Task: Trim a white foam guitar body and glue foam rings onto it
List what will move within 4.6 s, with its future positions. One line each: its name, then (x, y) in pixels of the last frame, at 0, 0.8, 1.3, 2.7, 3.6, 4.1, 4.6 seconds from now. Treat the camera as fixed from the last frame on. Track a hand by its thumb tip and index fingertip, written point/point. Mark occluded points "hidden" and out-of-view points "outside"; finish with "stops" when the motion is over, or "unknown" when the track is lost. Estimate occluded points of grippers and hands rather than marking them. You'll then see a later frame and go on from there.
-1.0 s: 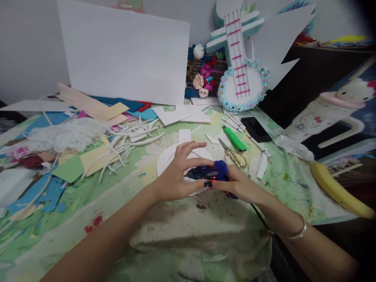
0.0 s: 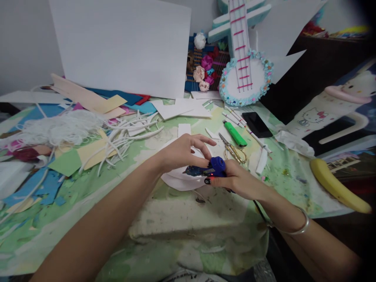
blue hot glue gun: (214, 168) (210, 168) (212, 169) (233, 162) (227, 150) (224, 150) (227, 154)
left hand: (209, 165)/(211, 164) (204, 163)/(202, 163) (206, 165)/(203, 165) (227, 158)/(225, 158) (222, 145)/(221, 145) (217, 145)/(216, 145) (220, 149)/(220, 149)
right hand: (209, 180)/(215, 183) (206, 181)/(216, 183) (209, 182)/(218, 185) (232, 174)/(242, 177) (225, 159)/(238, 162) (221, 158)/(233, 162) (225, 163)/(234, 166)

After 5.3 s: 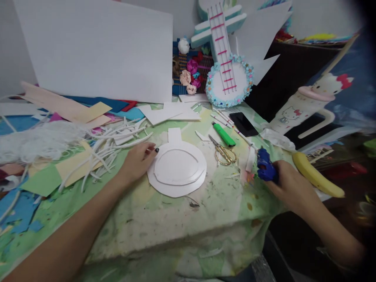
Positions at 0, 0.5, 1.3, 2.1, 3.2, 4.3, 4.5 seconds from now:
blue hot glue gun: (265, 166) (280, 174) (279, 179) stops
white foam guitar body: (177, 166) (187, 180) (182, 187) stops
white foam ring: (178, 167) (189, 181) (183, 187) stops
left hand: (157, 150)/(157, 147) (161, 161)/(152, 174) (167, 161)/(167, 160) (175, 186)/(174, 180) (177, 210)/(190, 192) (177, 210)/(197, 201) (177, 211)/(197, 200)
right hand: (264, 177)/(271, 174) (282, 184)/(287, 178) (213, 184)/(213, 187) (208, 180)/(207, 179) (207, 179)/(205, 176) (206, 178)/(201, 171) (206, 178)/(198, 169)

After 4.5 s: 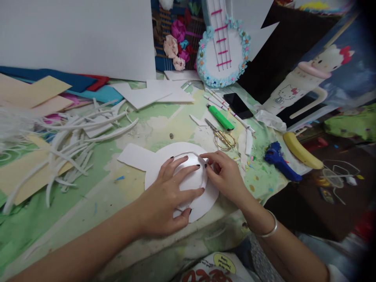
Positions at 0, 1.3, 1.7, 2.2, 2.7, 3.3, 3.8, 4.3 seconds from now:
left hand: (184, 207)/(205, 193) (184, 208)/(204, 193) (184, 208)/(205, 193) (184, 204)/(205, 192) (185, 203)/(206, 194) (186, 205)/(206, 192) (190, 207)/(193, 158) (173, 202)/(158, 156)
right hand: (210, 167)/(200, 158) (209, 166)/(197, 156) (210, 166)/(198, 155) (212, 164)/(203, 157) (210, 165)/(202, 159) (211, 165)/(204, 159) (207, 174)/(204, 157) (221, 161)/(214, 154)

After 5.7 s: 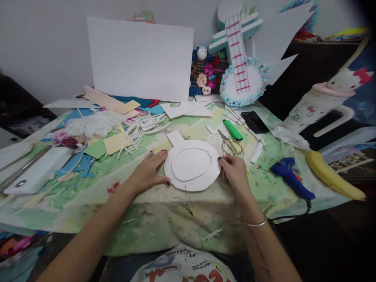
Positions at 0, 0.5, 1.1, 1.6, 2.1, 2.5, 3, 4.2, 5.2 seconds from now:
white foam guitar body: (192, 164) (205, 141) (213, 135) (211, 134) (200, 141) (193, 145) (189, 149) (177, 138) (177, 138)
white foam ring: (191, 164) (206, 143) (213, 136) (211, 136) (199, 141) (191, 147) (188, 149) (175, 136) (175, 136)
left hand: (172, 181)/(169, 152) (180, 188)/(177, 162) (187, 160)/(180, 160) (177, 158)/(176, 161) (160, 145)/(160, 139) (159, 126)/(168, 136) (163, 139)/(166, 138) (165, 136)/(167, 139) (162, 130)/(164, 130)
right hand: (220, 160)/(218, 164) (227, 153)/(229, 156) (227, 154)/(230, 155) (226, 154)/(229, 154) (221, 156)/(225, 158) (214, 160)/(220, 161) (215, 160)/(220, 158) (231, 148)/(233, 150) (278, 175)/(291, 175)

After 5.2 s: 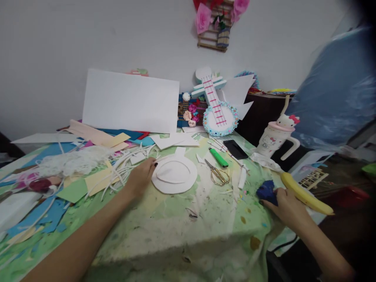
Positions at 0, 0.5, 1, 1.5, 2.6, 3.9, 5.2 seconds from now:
blue hot glue gun: (269, 193) (279, 183) (245, 160) (183, 154) (186, 161) (191, 158) (193, 156)
thin curved white foam strip: hidden (144, 151) (140, 158) (135, 166) hidden hidden (149, 167)
left hand: (154, 164)/(156, 163) (143, 163)/(137, 167) unknown
right hand: (265, 198)/(275, 197) (283, 193)/(287, 194) (247, 173)/(244, 171) (188, 162)/(188, 165) (189, 168)/(188, 170) (193, 165)/(192, 165) (195, 161)/(197, 160)

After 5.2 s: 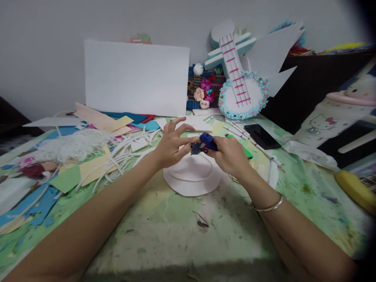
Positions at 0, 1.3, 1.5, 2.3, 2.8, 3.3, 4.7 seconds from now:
left hand: (192, 144)/(202, 142) (179, 136)/(178, 141) (180, 138)/(178, 141) (200, 151)/(204, 140) (195, 144)/(206, 142) (196, 147)/(202, 148) (198, 148)/(203, 145)
right hand: (208, 150)/(210, 149) (205, 151)/(209, 151) (206, 153)/(210, 152) (209, 151)/(210, 150) (210, 153)/(213, 151) (209, 156)/(214, 156) (207, 154)/(212, 156)

